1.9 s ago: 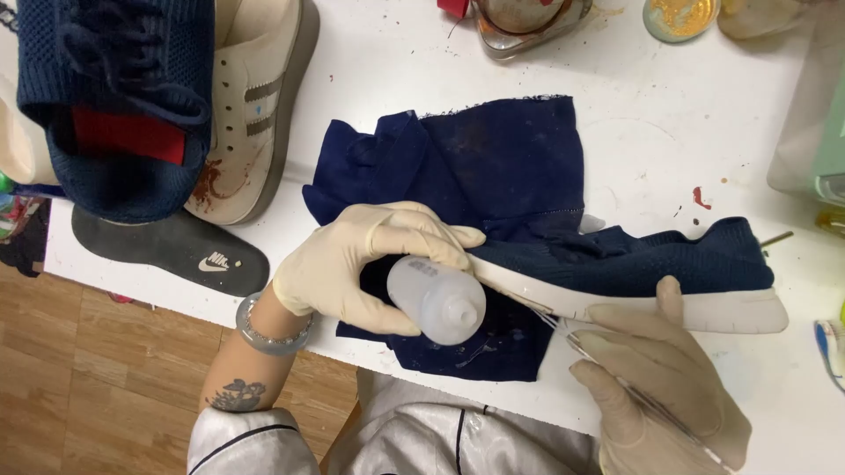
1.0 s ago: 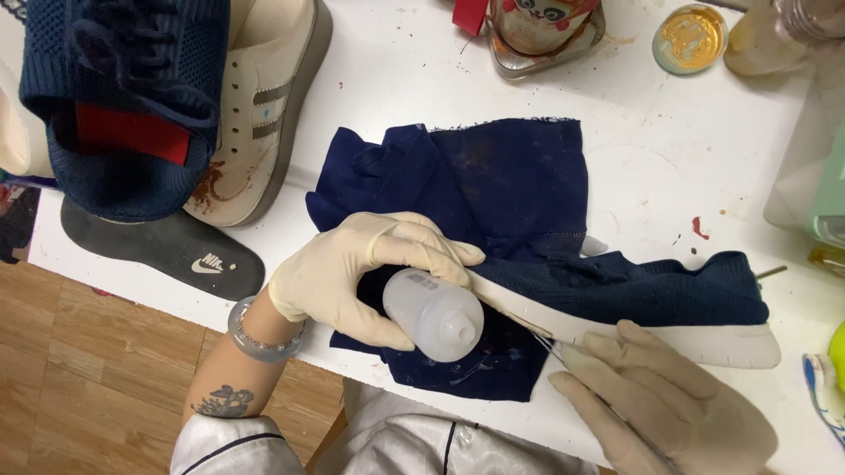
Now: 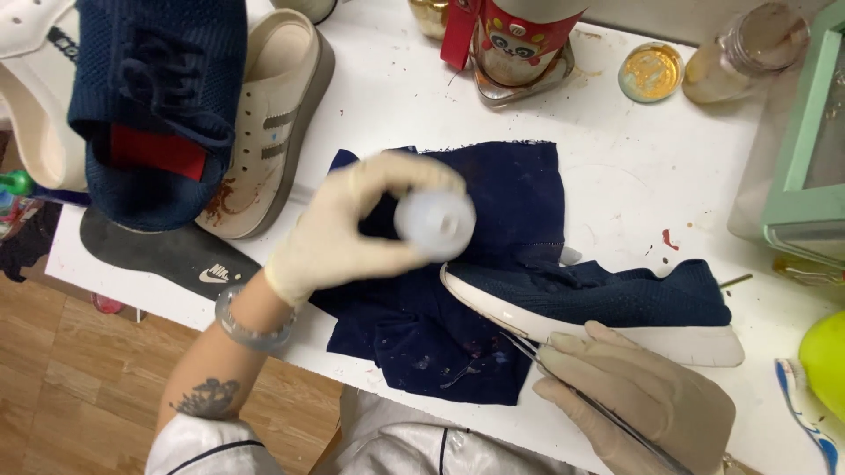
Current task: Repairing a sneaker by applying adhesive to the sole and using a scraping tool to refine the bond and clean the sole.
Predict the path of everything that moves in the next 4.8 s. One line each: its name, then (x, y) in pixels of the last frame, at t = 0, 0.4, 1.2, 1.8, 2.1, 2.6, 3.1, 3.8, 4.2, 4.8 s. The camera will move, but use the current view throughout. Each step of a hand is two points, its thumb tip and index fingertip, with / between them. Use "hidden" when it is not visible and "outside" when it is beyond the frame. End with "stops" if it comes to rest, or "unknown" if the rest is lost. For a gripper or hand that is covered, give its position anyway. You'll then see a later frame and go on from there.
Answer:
translucent plastic glue bottle: (434, 222) (439, 97) (444, 107) stops
navy knit sneaker with white sole: (597, 306) (595, 318) (629, 359) (662, 353) (641, 317) (717, 302) (838, 334) (830, 417) (660, 421) (623, 418)
metal tweezers: (594, 405) (595, 404) (831, 410) (806, 376) (801, 360) hidden hidden hidden (826, 473) outside
stained navy cloth: (442, 270) (442, 270) (442, 270) (442, 270) (449, 276) (423, 262) (430, 265) (410, 269) (411, 270) (433, 262)
left hand: (441, 249)/(449, 191) (441, 131)/(442, 52) (500, 310)/(517, 280) (598, 360)/(597, 316) (481, 360)/(520, 236) (366, 309)/(380, 242) (381, 286)/(382, 225) (351, 317)/(300, 247) (389, 403)/(350, 309) (403, 348)/(388, 300)
right hand: (550, 388)/(545, 358) (534, 379)/(544, 358) (826, 427)/(825, 339) (799, 382)/(766, 305) (797, 348)/(756, 309) (832, 340)/(796, 305) outside outside outside/(812, 432) outside/(744, 461)

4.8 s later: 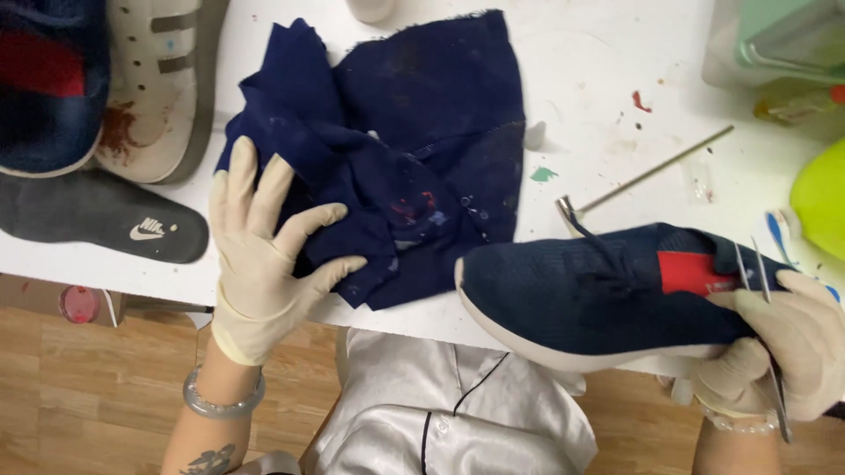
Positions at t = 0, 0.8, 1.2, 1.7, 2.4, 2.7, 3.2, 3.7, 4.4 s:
navy knit sneaker with white sole: (614, 296) (635, 333) (653, 353) (650, 344) (655, 337) (647, 341) (650, 340) (649, 338) (637, 322)
metal tweezers: (766, 336) (785, 397) (790, 403) (792, 379) (792, 356) (782, 372) (783, 369) stops
stained navy cloth: (383, 158) (399, 193) stops
left hand: (363, 257)/(337, 206) (545, 397)/(556, 364) (555, 418)/(576, 371) (563, 406)/(577, 355) (566, 394)/(581, 345) (548, 397)/(575, 361) (552, 423)/(569, 346) (551, 404)/(550, 322) (511, 429)/(514, 379)
right hand: (756, 348)/(744, 309) (770, 411)/(769, 360) (780, 409)/(766, 355) (780, 372)/(769, 325) (777, 338)/(755, 294) (772, 366)/(760, 320) (773, 363)/(754, 316) (775, 347)/(751, 304) (774, 355)/(753, 311)

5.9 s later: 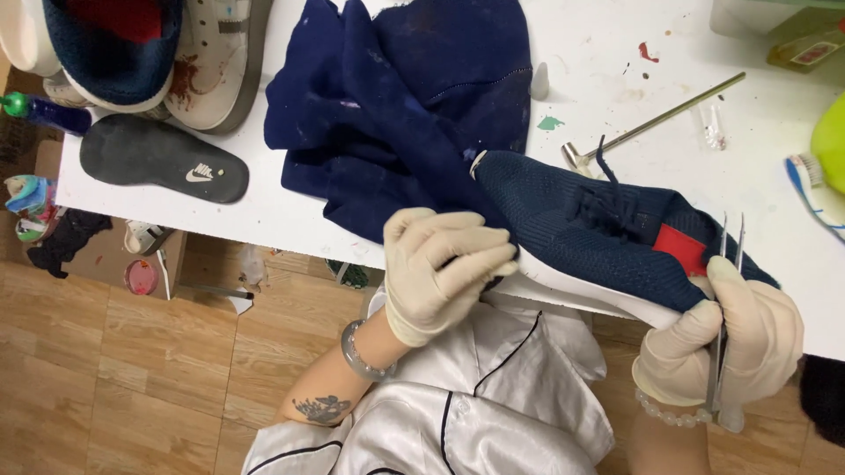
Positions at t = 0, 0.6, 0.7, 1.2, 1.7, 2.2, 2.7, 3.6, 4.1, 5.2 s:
navy knit sneaker with white sole: (614, 237) (630, 264) (640, 262) (626, 279) (633, 304) (625, 287) (634, 271) (634, 281) (650, 274) (633, 286)
metal tweezers: (723, 314) (797, 309) (809, 311) (786, 323) (744, 320) (728, 316) (784, 267) (810, 355) (756, 394) (788, 397)
left hand: (509, 254)/(510, 246) (377, 170)/(375, 174) (325, 144)/(323, 149) (277, 202)/(261, 179) (448, 330)/(440, 293) (481, 376)/(467, 287) (490, 342)/(466, 263) (510, 352)/(499, 274) (635, 391)/(668, 320) (625, 348)/(611, 314)
right hand: (715, 304)/(720, 270) (790, 290)/(781, 257) (801, 293)/(792, 256) (775, 317)/(768, 286) (728, 322)/(728, 291) (731, 303)/(730, 276) (761, 228)/(749, 211) (816, 382)/(792, 350) (761, 412)/(783, 378) (778, 418)/(809, 385)

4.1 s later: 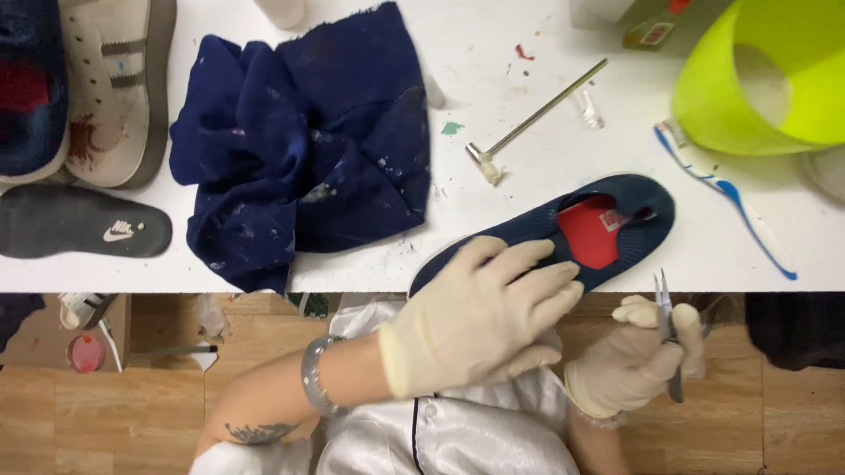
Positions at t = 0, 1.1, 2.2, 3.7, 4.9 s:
navy knit sneaker with white sole: (552, 247) (542, 260) (526, 269) (513, 276) (456, 333)
metal tweezers: (668, 335) (697, 332) (640, 397) (641, 410) (575, 430)
left hand: (558, 355)/(573, 285) (546, 318)/(529, 289) (602, 325)/(620, 310) (590, 330)/(617, 328) (523, 418)/(529, 401)
right hand: (674, 350)/(687, 317) (693, 353)/(712, 318) (624, 389)/(616, 378) (609, 386)/(640, 390) (591, 468)/(577, 441)

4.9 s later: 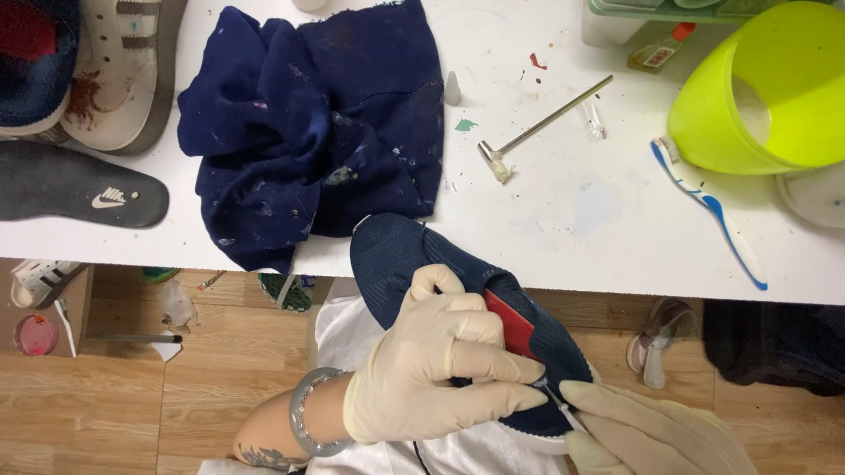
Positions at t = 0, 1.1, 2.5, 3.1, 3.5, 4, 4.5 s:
left hand: (540, 396)/(545, 380) (545, 393)/(541, 384) (535, 382)/(543, 383) (544, 385)/(547, 380) (547, 388)/(546, 383) (547, 378)/(545, 375) (544, 381)/(541, 378)
right hand: (584, 454)/(573, 428) (592, 428)/(577, 384) (585, 441)/(578, 393) (609, 453)/(602, 402) (586, 428)/(578, 386) (573, 421)/(573, 399) (573, 436)/(574, 404)

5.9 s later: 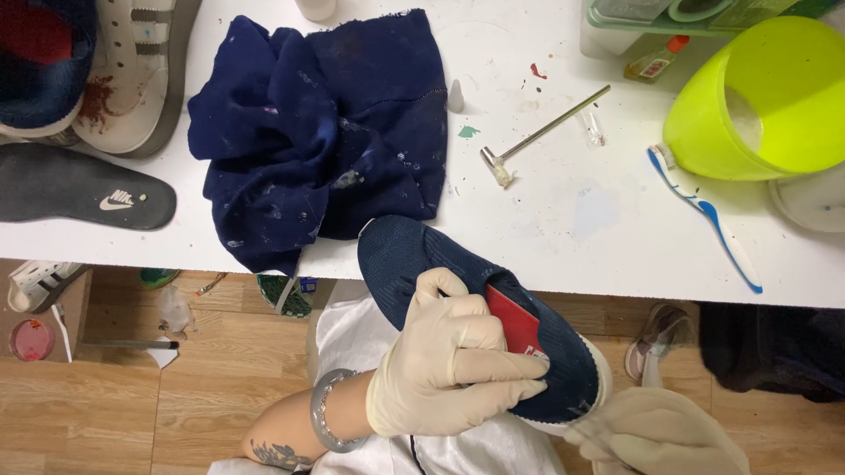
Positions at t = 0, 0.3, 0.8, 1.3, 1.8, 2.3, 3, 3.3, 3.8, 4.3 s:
metal tweezers: (601, 442) (589, 425) (585, 427) (589, 425) (587, 423) (580, 424) (573, 412) stops
right hand: (586, 442)/(605, 440) (589, 435)/(585, 424) (585, 437)/(578, 421) (580, 418)/(573, 415) (582, 419)/(578, 429) (582, 446)/(576, 429) (576, 446)/(568, 428) (589, 445)/(581, 425) (584, 428)/(580, 412) (576, 417)/(575, 405)

